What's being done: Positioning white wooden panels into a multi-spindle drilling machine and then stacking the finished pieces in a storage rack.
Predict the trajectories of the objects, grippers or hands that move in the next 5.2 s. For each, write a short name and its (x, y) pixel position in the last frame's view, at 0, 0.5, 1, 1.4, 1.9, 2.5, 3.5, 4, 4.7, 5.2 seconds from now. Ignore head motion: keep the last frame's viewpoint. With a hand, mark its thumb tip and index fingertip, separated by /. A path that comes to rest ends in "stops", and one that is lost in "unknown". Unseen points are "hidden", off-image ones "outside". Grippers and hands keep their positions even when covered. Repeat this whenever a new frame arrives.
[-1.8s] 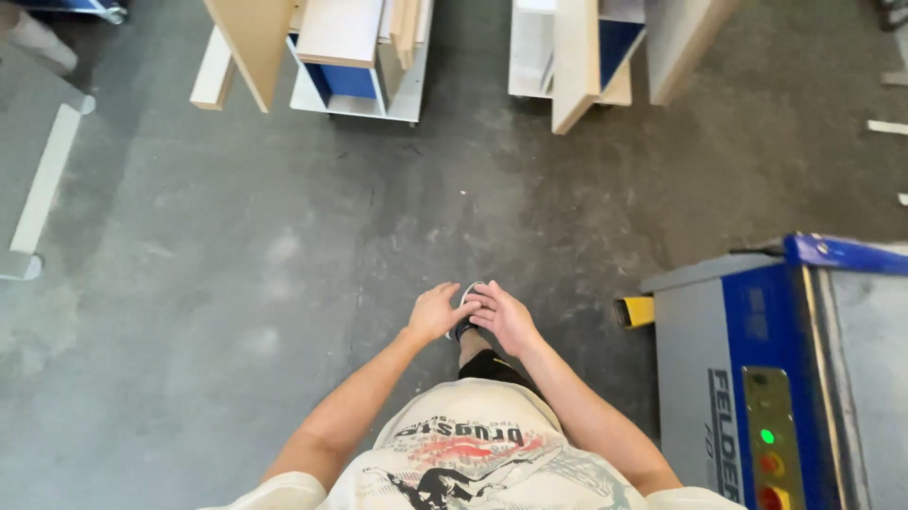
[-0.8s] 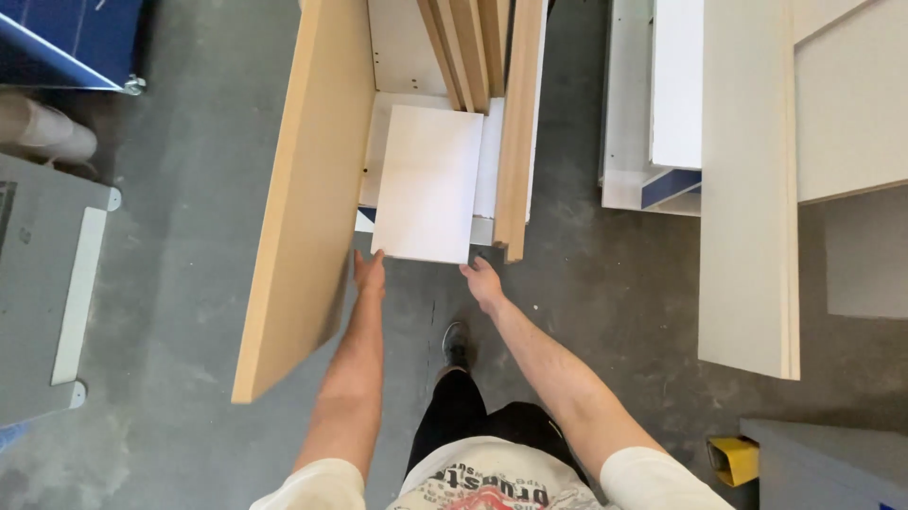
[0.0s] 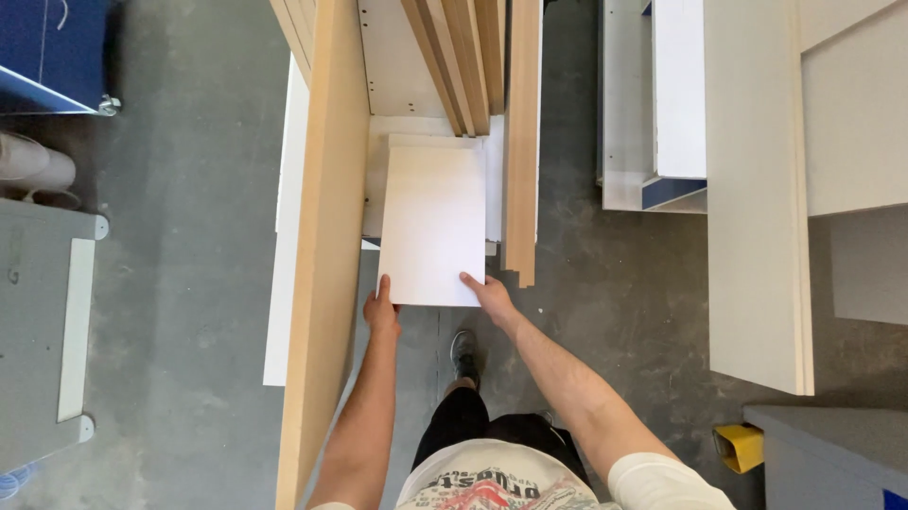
white rectangular wooden panel: (434, 224) (439, 227) (611, 385) outside outside outside outside outside outside outside
left hand: (388, 271)/(379, 291) (388, 289)/(376, 301) (599, 416)/(602, 367) outside outside outside outside outside outside outside
right hand: (458, 272)/(474, 282) (464, 289)/(475, 288) (655, 471)/(674, 458) outside outside outside outside outside outside outside

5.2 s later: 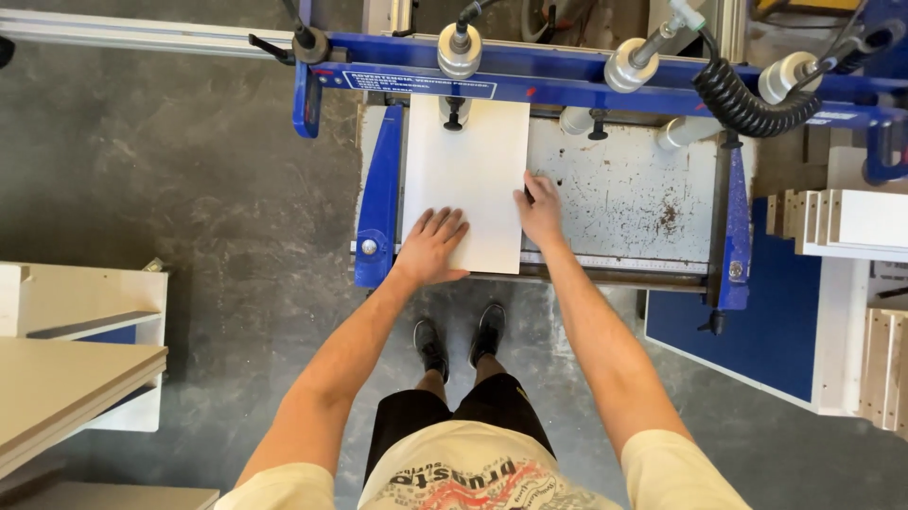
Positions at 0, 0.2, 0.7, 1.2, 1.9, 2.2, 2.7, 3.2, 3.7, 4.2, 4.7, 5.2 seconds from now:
left hand: (464, 273)/(467, 225) (458, 272)/(463, 225) (466, 279)/(476, 207) stops
right hand: (517, 189)/(525, 171) (511, 192)/(522, 173) (504, 191)/(518, 168) (503, 186)/(516, 154) (496, 187)/(514, 153) (501, 187)/(520, 154) (502, 187)/(521, 153) (502, 186)/(520, 152) (501, 188)/(520, 153) (498, 189)/(516, 154) (508, 275)/(524, 252) (510, 275)/(528, 247)

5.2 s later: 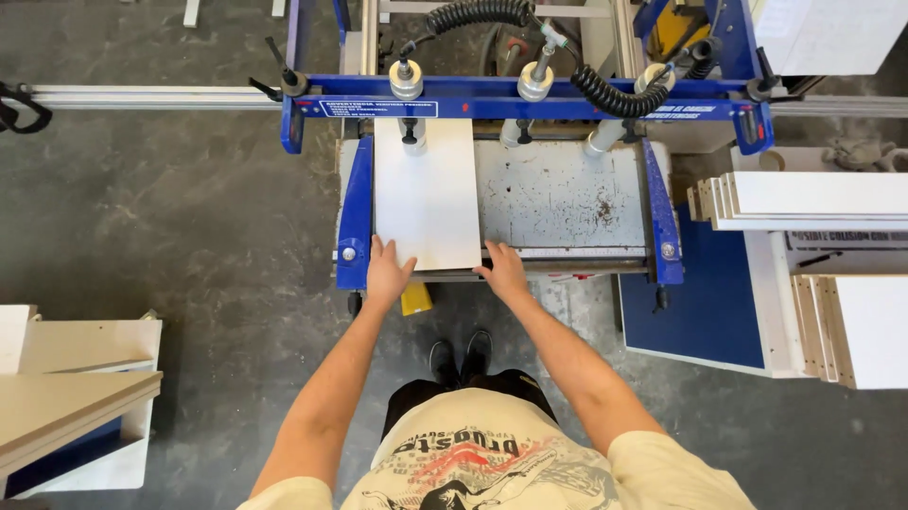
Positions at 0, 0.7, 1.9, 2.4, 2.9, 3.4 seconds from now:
white rectangular wooden panel: (426, 187) (515, 231) (583, 203) (585, 191) (587, 186) (593, 190)
left hand: (414, 259)/(390, 242) (484, 291)/(468, 277) (544, 201)/(528, 193) (543, 191)/(528, 182) stops
right hand: (474, 267)/(487, 242) (535, 315)/(566, 295) (598, 284)/(598, 259) (604, 270)/(603, 246) (606, 260)/(605, 238) (613, 261)/(613, 241)

